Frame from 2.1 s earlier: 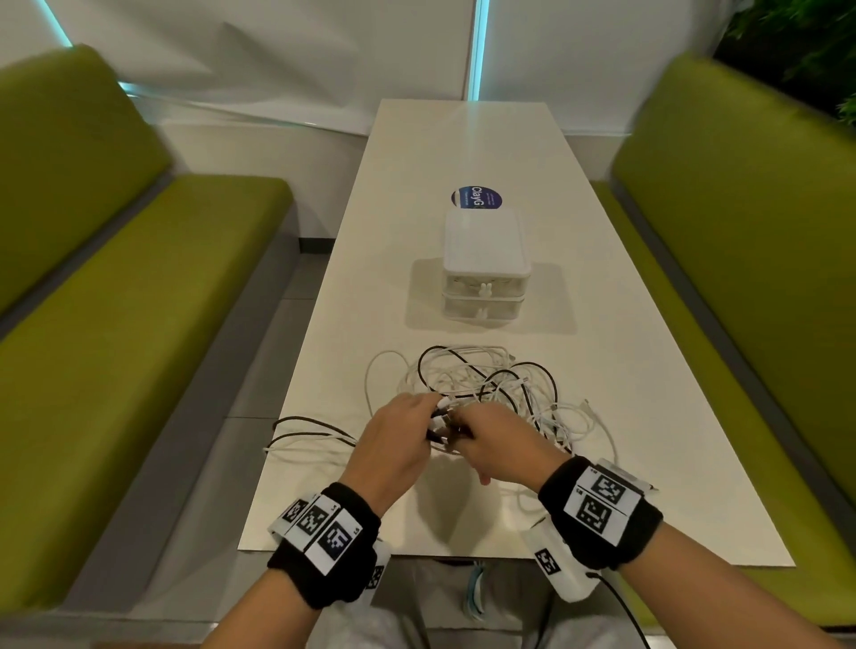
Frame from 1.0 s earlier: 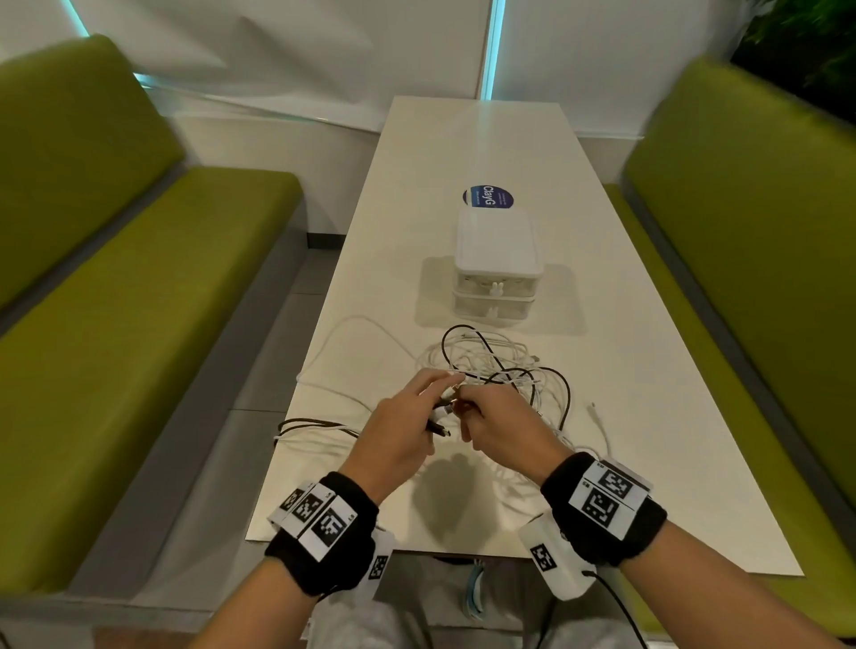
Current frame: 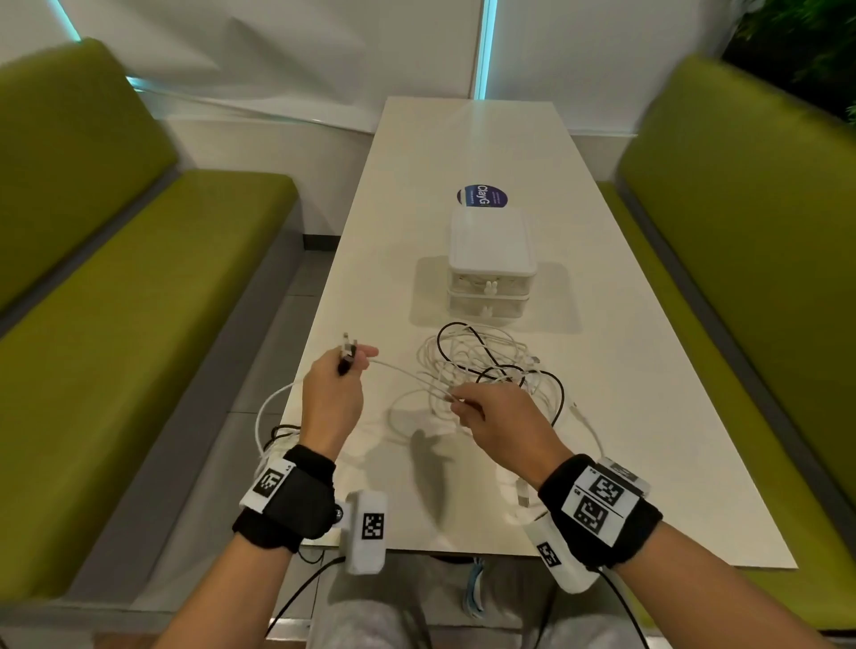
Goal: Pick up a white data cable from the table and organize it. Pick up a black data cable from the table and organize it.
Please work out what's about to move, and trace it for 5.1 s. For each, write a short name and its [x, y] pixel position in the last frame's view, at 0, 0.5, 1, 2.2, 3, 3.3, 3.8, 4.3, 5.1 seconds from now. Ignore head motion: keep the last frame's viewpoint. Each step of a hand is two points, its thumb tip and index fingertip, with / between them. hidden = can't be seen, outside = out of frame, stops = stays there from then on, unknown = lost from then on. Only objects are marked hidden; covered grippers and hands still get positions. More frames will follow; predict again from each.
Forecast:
bundle of black and white cables: [346, 357] [437, 399] [410, 372] [423, 382] [366, 327] [326, 311] [406, 360] [397, 349] [209, 345]
white data cable: [401, 372] [268, 349] [258, 403] [436, 371] [405, 338] [392, 319] [454, 327] [436, 303] [79, 396]
black data cable: [495, 365] [495, 365] [495, 365] [445, 417] [443, 413] [473, 404] [492, 410] [492, 410] [508, 376]
tangle of white cables: [481, 368] [481, 368] [481, 368] [452, 417] [446, 399] [462, 391] [499, 401] stops
left hand: [356, 350]/[377, 352] [419, 398]/[455, 365] [394, 369]/[420, 363] [439, 372]/[438, 372] [389, 312]/[387, 331] [346, 290]/[353, 315] [437, 340]/[428, 368] [419, 338]/[436, 342] [230, 335]/[225, 359]
right hand: [454, 403]/[443, 402] [459, 390]/[443, 400] [454, 393]/[444, 397] [441, 374]/[424, 368] [449, 401]/[460, 418] [473, 361]/[484, 379] [500, 331]/[498, 352] [486, 292]/[477, 306] [403, 390]/[402, 399]

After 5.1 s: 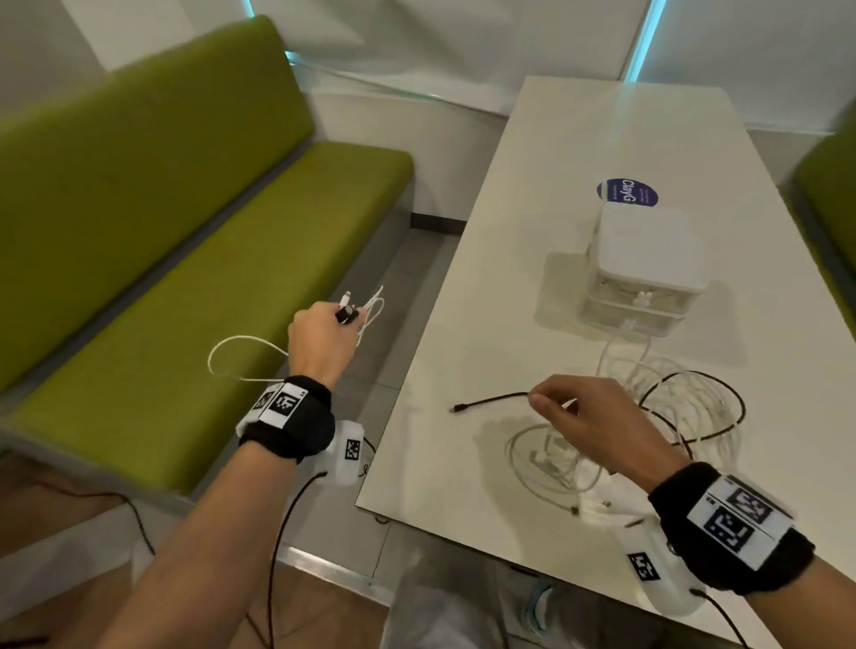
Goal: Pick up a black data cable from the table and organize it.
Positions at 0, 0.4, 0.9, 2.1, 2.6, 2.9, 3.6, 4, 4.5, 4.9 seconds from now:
bundle of black and white cables: [346, 312] [338, 320] [472, 355] [525, 357] [531, 322] [574, 339] [534, 321] [519, 346] [575, 393] [518, 351]
black data cable: [669, 408] [641, 400] [657, 414] [718, 435] [591, 385] [599, 426] [608, 351] [626, 304] [561, 314] [539, 338]
left hand: [366, 306]/[357, 328] [350, 313]/[359, 341] [494, 336]/[511, 365] [582, 353]/[581, 347] [561, 291]/[604, 333] [615, 316]/[630, 368] [552, 313]/[559, 350] [525, 332]/[558, 334] [587, 394]/[611, 383] [544, 330]/[563, 356]
right hand: [533, 396]/[530, 404] [520, 411]/[517, 418] [514, 402]/[503, 378] [568, 375]/[552, 373] [571, 412]/[596, 439] [593, 432]/[612, 448] [621, 417]/[615, 404] [629, 394]/[615, 404] [601, 407]/[590, 415] [577, 414]/[599, 440]

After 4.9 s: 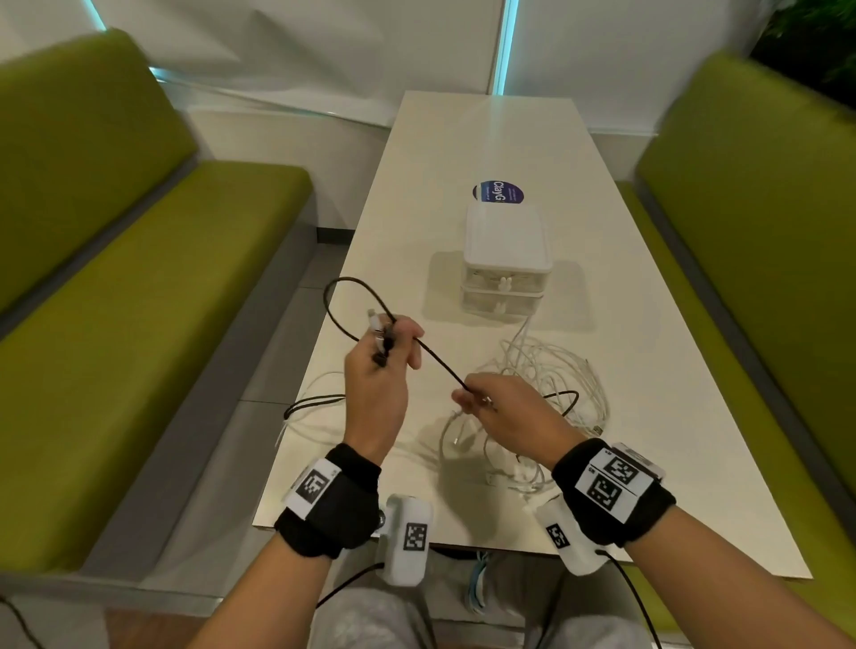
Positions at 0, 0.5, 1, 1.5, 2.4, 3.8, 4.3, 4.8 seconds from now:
bundle of black and white cables: [381, 341] [382, 357] [431, 400] [370, 355] [438, 403] [422, 389] [395, 372] [374, 368]
black data cable: [401, 328] [411, 350] [453, 406] [437, 377] [385, 347] [437, 378] [439, 376] [422, 379]
left hand: [401, 319]/[421, 340] [380, 361]/[355, 308] [411, 406]/[441, 394] [374, 354]/[383, 363] [416, 409]/[438, 395] [396, 398]/[442, 360] [377, 383]/[407, 375] [362, 374]/[397, 335]
right hand: [453, 392]/[475, 412] [464, 390]/[487, 415] [448, 411]/[472, 429] [465, 396]/[492, 418] [456, 404]/[470, 411] [469, 398]/[481, 415] [467, 389]/[476, 402] [462, 387]/[465, 400]

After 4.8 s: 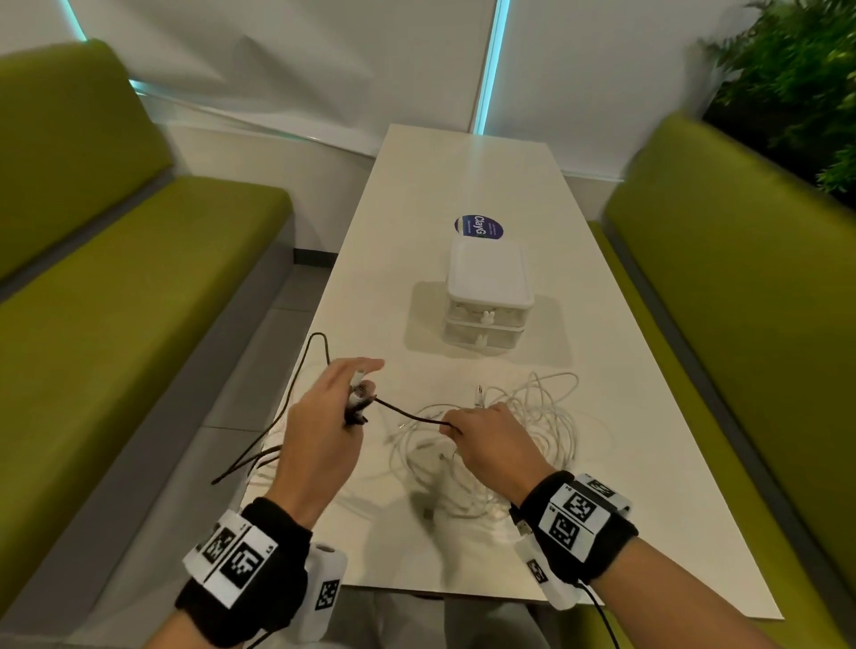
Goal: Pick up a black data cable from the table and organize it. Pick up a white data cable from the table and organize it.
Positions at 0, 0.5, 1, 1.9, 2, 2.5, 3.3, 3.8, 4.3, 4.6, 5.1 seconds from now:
bundle of black and white cables: [357, 403] [391, 410] [334, 381] [419, 424] [415, 421] [362, 398] [186, 372] [264, 376] [349, 388] [367, 401] [387, 409]
black data cable: [405, 413] [427, 411] [404, 395] [445, 410] [449, 411] [418, 406] [230, 405] hidden hidden hidden hidden
white data cable: hidden hidden hidden hidden hidden hidden hidden hidden [445, 388] [445, 388] [437, 417]
left hand: [344, 408]/[383, 369] [371, 421]/[397, 419] [342, 378]/[355, 399] [401, 432]/[429, 418] [401, 425]/[428, 422] [372, 395]/[383, 415] [172, 396]/[186, 395] [262, 375]/[286, 379] [366, 369]/[390, 399] [386, 381]/[411, 407] [401, 385]/[430, 430]
right hand: [445, 421]/[447, 435] [436, 418]/[445, 436] [443, 427]/[447, 438] [468, 427]/[471, 432] [472, 430]/[475, 433] [460, 417]/[458, 414] [453, 436]/[445, 436] [434, 434]/[438, 437] [438, 416]/[437, 404] [446, 426]/[447, 410] [447, 420]/[447, 416]

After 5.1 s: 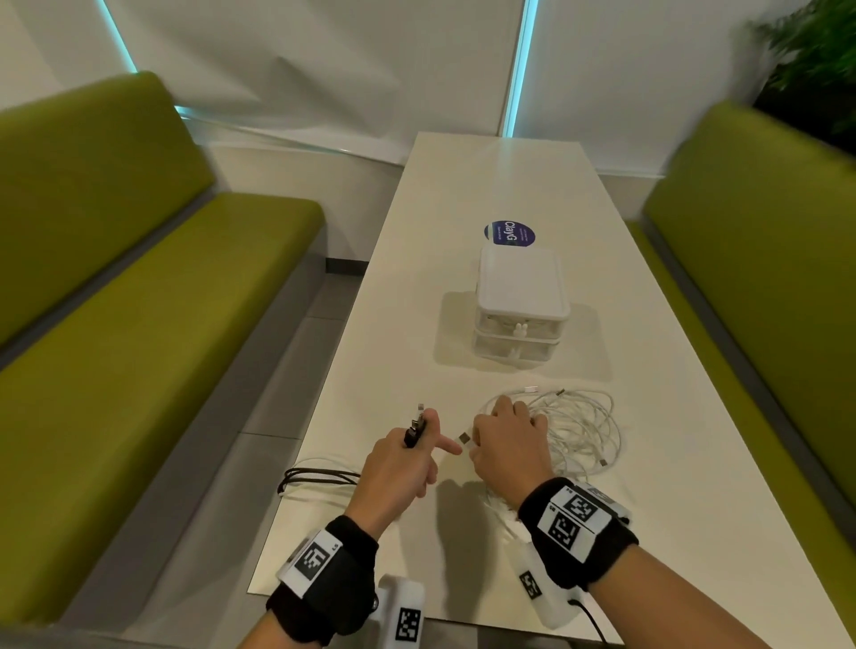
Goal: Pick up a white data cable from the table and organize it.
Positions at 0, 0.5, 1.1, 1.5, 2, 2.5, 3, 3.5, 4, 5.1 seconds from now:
bundle of black and white cables: [416, 430] [398, 422] [420, 425] [406, 424] [385, 423] [349, 411] [419, 448] [441, 478] [437, 471] [426, 434]
white data cable: [468, 438] [451, 408] [447, 443] [439, 455] [428, 460] [429, 462] [459, 443] [467, 464] [466, 463] [468, 427]
left hand: [430, 405]/[461, 452] [438, 413]/[446, 421] [458, 431]/[441, 427] [431, 408]/[436, 451] [405, 403]/[426, 440] [375, 388]/[396, 422] [440, 445]/[441, 450] [470, 475]/[457, 501] [468, 492]/[458, 510] [454, 420]/[469, 424]
right hand: [479, 439]/[479, 434] [444, 408]/[447, 407] [437, 421]/[436, 422] [457, 427]/[445, 407] [423, 478]/[424, 458] [457, 469]/[459, 464] [478, 439]/[483, 458] [494, 460]/[452, 423] [493, 468]/[450, 441] [462, 429]/[472, 448]

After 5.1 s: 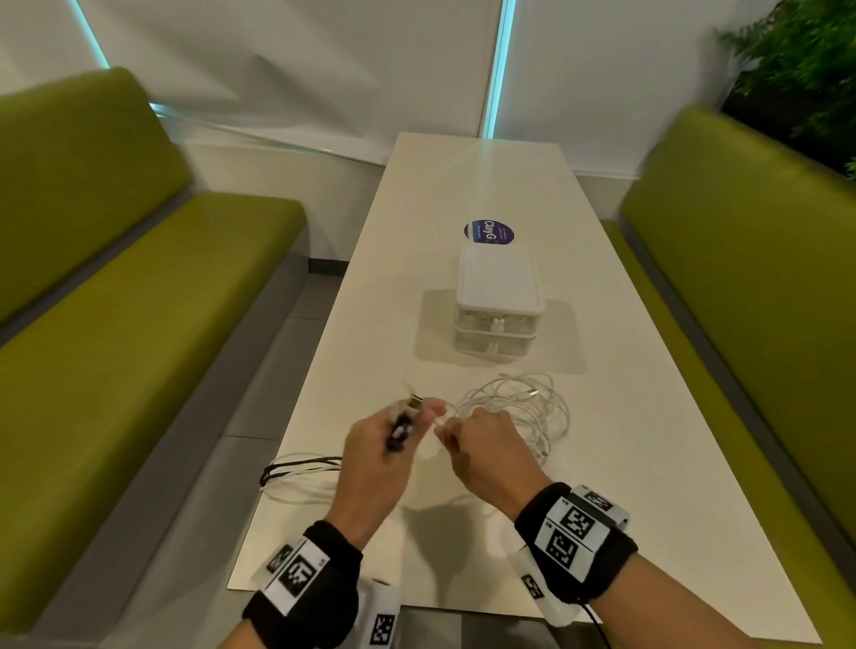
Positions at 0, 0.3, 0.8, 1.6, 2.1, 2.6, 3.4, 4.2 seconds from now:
bundle of black and white cables: [403, 426] [435, 438] [344, 389] [373, 410] [432, 420] [398, 404] [429, 435] [422, 429]
white data cable: [443, 416] [452, 423] [417, 393] [421, 322] [454, 418] [441, 375] [374, 391] [341, 402]
left hand: [430, 411]/[446, 415] [424, 439]/[424, 450] [368, 370]/[384, 393] [387, 371]/[391, 338] [411, 433]/[437, 418] [386, 405]/[414, 355] [407, 440]/[423, 437] [395, 444]/[431, 428]
right hand: [440, 421]/[451, 440] [446, 445]/[446, 449] [478, 435]/[445, 396] [464, 400]/[474, 426] [453, 421]/[463, 433] [464, 421]/[459, 432] [459, 443]/[465, 450] [451, 427]/[468, 450]

